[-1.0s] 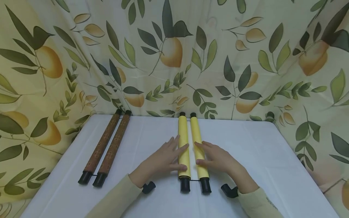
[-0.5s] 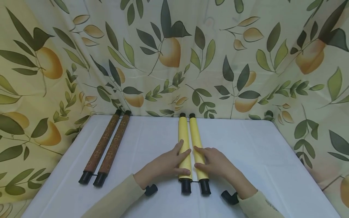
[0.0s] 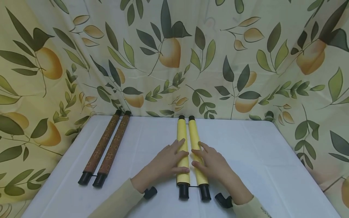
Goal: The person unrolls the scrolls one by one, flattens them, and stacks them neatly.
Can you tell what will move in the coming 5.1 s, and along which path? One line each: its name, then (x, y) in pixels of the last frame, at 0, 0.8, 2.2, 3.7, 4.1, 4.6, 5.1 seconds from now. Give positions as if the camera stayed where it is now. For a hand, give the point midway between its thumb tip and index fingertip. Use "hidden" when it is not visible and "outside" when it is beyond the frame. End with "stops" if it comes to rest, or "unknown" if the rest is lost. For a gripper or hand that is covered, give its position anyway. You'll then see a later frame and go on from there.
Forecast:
left hand: (194, 162) (190, 163) (187, 163) (184, 160) (181, 159) (180, 158) (179, 156)
right hand: (198, 158) (201, 161) (206, 161) (212, 160) (213, 159) (215, 159) (215, 158)

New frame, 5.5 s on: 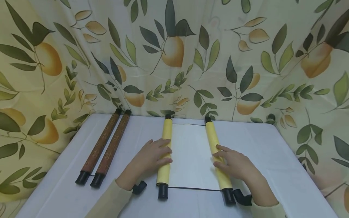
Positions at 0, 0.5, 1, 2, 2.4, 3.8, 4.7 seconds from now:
left hand: (178, 157) (176, 156) (176, 155) (171, 153) (169, 152) (166, 153) (164, 154)
right hand: (219, 160) (222, 161) (224, 161) (228, 159) (229, 159) (233, 160) (237, 160)

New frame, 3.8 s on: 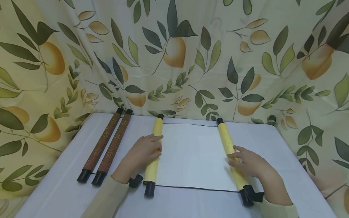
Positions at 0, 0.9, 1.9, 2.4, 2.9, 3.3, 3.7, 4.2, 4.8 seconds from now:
left hand: (167, 152) (165, 153) (161, 154) (158, 151) (155, 153) (153, 154) (151, 155) (152, 153) (148, 154)
right hand: (233, 160) (237, 161) (239, 162) (242, 163) (245, 163) (245, 163) (249, 164) (252, 165) (253, 165)

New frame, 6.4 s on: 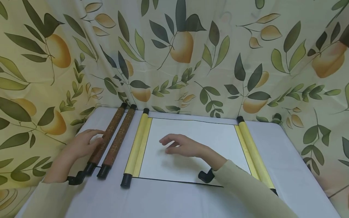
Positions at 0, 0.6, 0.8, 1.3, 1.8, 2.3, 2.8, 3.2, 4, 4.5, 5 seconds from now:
brown patterned scroll: (113, 139) (115, 139) (115, 138) (113, 143) (125, 138) (147, 136) (162, 136) (172, 135) (179, 137) (181, 137) (182, 137)
left hand: (110, 136) (114, 139) (118, 138) (118, 136) (130, 135) (152, 131) (166, 129) (178, 130) (185, 132) stops
right hand: (169, 147) (125, 142) (118, 144) (120, 140) (131, 138) (153, 137) (167, 137) (178, 136) (187, 133) (190, 133) (192, 132)

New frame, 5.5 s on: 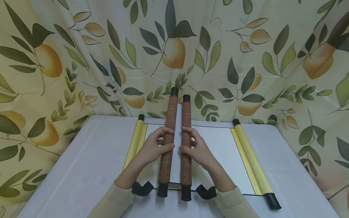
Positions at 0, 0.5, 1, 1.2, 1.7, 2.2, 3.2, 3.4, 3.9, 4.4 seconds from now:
left hand: (181, 139) (179, 138) (178, 137) (177, 136) (177, 136) (176, 135) (175, 134) (174, 133) (174, 132) (172, 132)
right hand: (187, 137) (188, 136) (189, 135) (189, 135) (191, 134) (192, 134) (193, 134) stops

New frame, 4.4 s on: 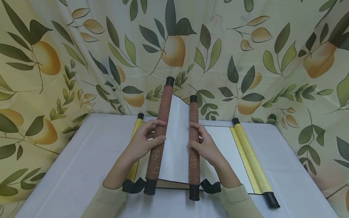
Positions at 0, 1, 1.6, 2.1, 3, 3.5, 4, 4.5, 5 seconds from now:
brown patterned scroll: (177, 138) (177, 138) (176, 137) (175, 136) (173, 135) stops
left hand: (172, 131) (169, 129) (167, 127) (164, 127) (160, 125) (159, 123) (159, 123) (157, 122) (156, 122)

